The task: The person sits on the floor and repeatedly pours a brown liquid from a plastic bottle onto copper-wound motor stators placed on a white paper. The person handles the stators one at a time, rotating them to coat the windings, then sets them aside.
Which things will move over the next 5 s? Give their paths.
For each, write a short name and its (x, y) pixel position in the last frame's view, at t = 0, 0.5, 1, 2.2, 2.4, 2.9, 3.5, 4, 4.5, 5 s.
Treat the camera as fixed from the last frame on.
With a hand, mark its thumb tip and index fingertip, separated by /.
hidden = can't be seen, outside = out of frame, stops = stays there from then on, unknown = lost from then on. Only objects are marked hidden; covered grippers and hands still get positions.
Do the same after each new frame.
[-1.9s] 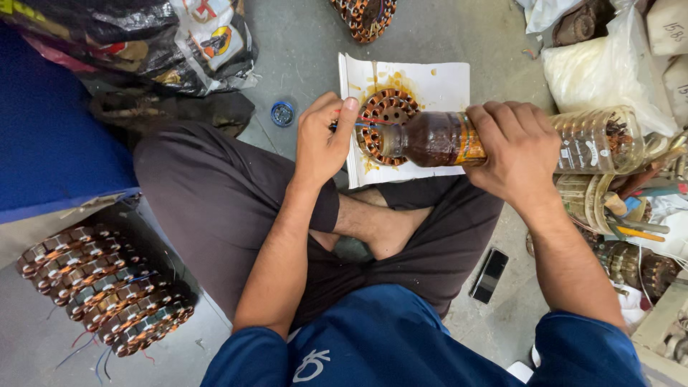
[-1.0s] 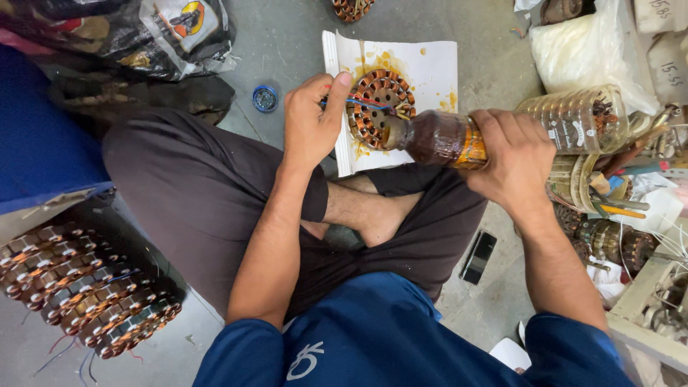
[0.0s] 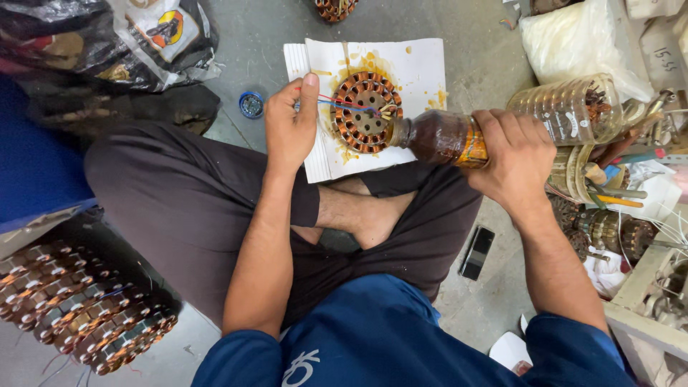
plastic bottle of brown liquid: (462, 139) (469, 129) (471, 121) (475, 118) (474, 112) (459, 93) (438, 77) (413, 81) (404, 99) (435, 128)
copper-wound motor stator: (365, 112) (364, 113) (367, 115) (366, 113) (366, 113) (362, 112) (359, 112) (354, 113) (347, 111) (354, 113)
left hand: (313, 75)/(317, 100) (316, 78)/(322, 96) (314, 74)/(321, 100) (315, 75)/(320, 101) (314, 74)/(319, 104) (312, 74)/(320, 95) (316, 81)/(315, 109) (332, 118)/(332, 121) (340, 152)/(334, 147) (332, 126)/(327, 132)
right hand: (471, 153)/(476, 113) (471, 146)/(484, 105) (475, 138)/(489, 101) (481, 131)/(495, 98) (480, 126)/(495, 92) (470, 110)/(482, 72) (460, 94)/(463, 54) (438, 92)/(437, 55) (433, 106)/(427, 67) (443, 152)/(456, 101)

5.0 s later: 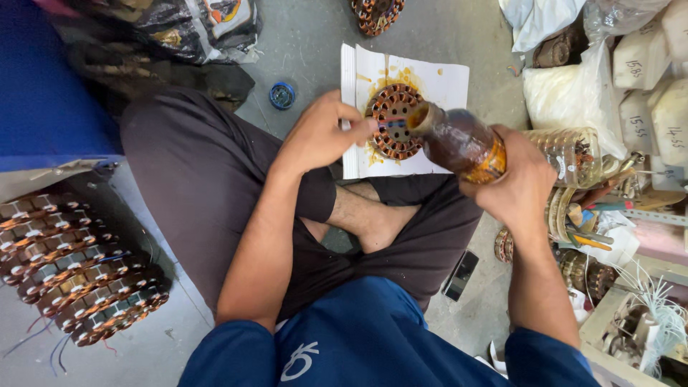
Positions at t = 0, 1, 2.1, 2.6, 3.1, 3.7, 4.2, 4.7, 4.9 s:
plastic bottle of brown liquid: (471, 148) (453, 174) (484, 169) (505, 84) (491, 82) stops
stained white paper pad: (404, 114) (410, 114) (400, 125) (391, 121) (392, 125) (390, 124) (396, 117) (397, 107) (397, 107)
copper-wound motor stator: (397, 121) (398, 120) (390, 128) (377, 125) (378, 130) (383, 130) (400, 100) outside outside
left hand: (375, 129)/(365, 135) (379, 95)/(365, 104) (374, 97)/(357, 111) (311, 65)/(353, 79) (334, 65)/(368, 82) (340, 61)/(365, 64) (329, 46)/(362, 54) (235, 27)/(283, 31) (243, 20)/(283, 28)
right hand: (466, 173)/(488, 130) (463, 191)/(471, 154) (491, 190)/(509, 156) (472, 94)/(511, 78) (475, 116)/(522, 100) (395, 169)/(399, 75) (392, 135)/(426, 18) outside outside

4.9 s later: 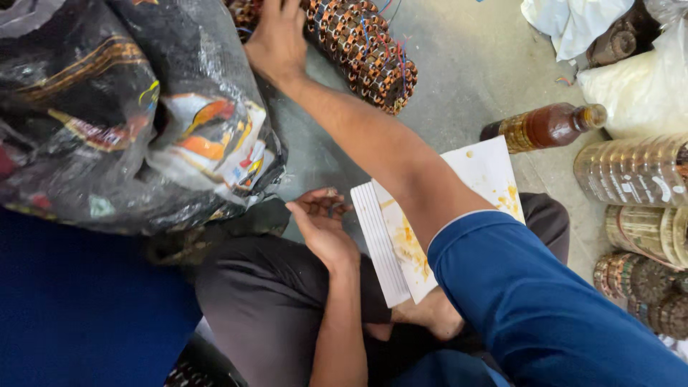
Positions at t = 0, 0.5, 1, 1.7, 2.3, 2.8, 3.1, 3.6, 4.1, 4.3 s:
copper-wound motor stator: (245, 11) (236, 12) outside (276, 57) stops
left hand: (288, 209)/(320, 195) (299, 198)/(326, 191) (306, 196)/(329, 191) (301, 199)/(321, 195) (327, 348)/(311, 348) outside outside outside outside outside
right hand: (223, 34)/outside (232, 20)/(246, 4) (217, 6)/outside unknown

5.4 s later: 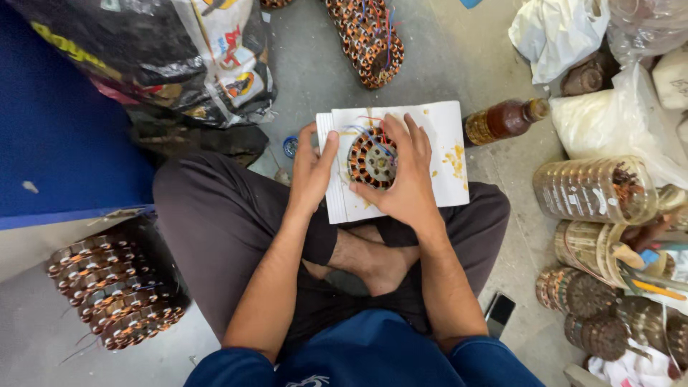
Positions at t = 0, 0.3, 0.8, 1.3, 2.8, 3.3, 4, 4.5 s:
plastic bottle of brown liquid: (501, 120) (501, 120) (501, 120) (501, 120) (463, 168) (467, 161) (471, 165) (475, 171)
copper-wound motor stator: (376, 159) (381, 160) (392, 159) (385, 165) (382, 159) stops
left hand: (337, 137)/(322, 122) (350, 162)/(328, 140) (368, 173)/(362, 161) (357, 153)/(345, 168) (357, 149)/(355, 156) stops
right hand: (360, 184)/(392, 117) (379, 163)/(397, 117) (357, 188)/(354, 168) (474, 147)/(518, 148) (462, 178)/(473, 145) (465, 176)/(477, 140) (471, 180)/(483, 145) (478, 187)/(487, 149)

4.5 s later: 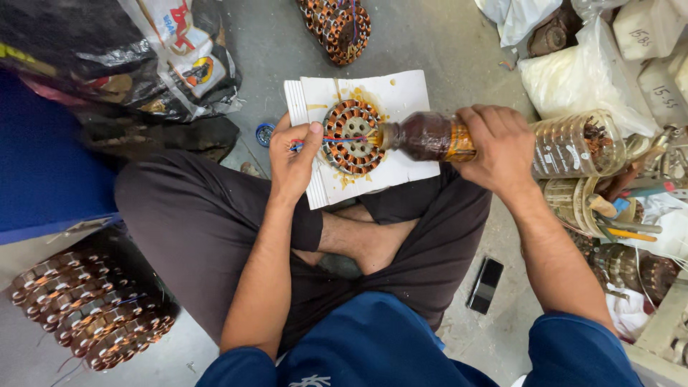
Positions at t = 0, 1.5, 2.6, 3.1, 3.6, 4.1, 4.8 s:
plastic bottle of brown liquid: (449, 138) (426, 110) (412, 119) (420, 129) (424, 147) (435, 151) (446, 148)
left hand: (320, 125)/(321, 134) (323, 131)/(321, 139) (327, 139)/(323, 147) (326, 132)/(322, 140) (323, 124)/(319, 137) stops
right hand: (454, 153)/(459, 113) (442, 123)/(443, 83) (426, 130)/(422, 91) (432, 138)/(428, 100) (442, 152)/(436, 117) (448, 164)/(447, 125) (459, 160)/(461, 124)

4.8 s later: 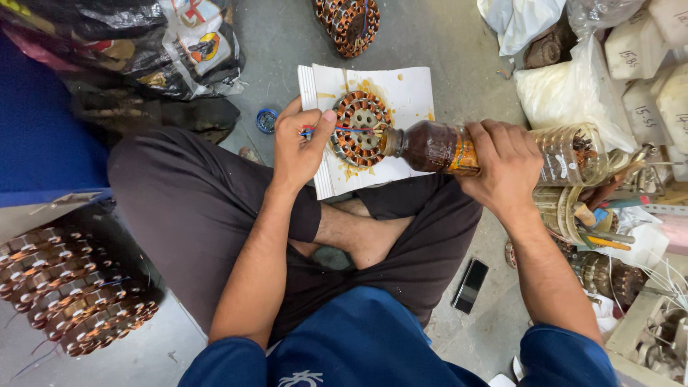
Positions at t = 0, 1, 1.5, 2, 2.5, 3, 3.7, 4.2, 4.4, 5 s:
plastic bottle of brown liquid: (451, 148) (457, 138) (460, 132) (449, 112) (437, 99) (432, 97) (423, 110) (426, 132) (429, 144) (424, 152)
left hand: (333, 112)/(329, 124) (334, 114)/(331, 123) (334, 112)/(331, 123) (331, 115)/(330, 124) (336, 120)/(329, 133) (331, 120)/(333, 125) (337, 129)/(334, 138) (336, 126)/(340, 127) (322, 108)/(328, 113) (319, 109)/(325, 114)
right hand: (463, 162)/(469, 125) (465, 150)/(476, 115) (468, 147)/(478, 111) (462, 131)/(467, 91) (451, 119)/(456, 82) (444, 116)/(448, 78) (436, 125)/(437, 85) (442, 147)/(441, 106) (440, 160)/(441, 117) (433, 168)/(436, 127)

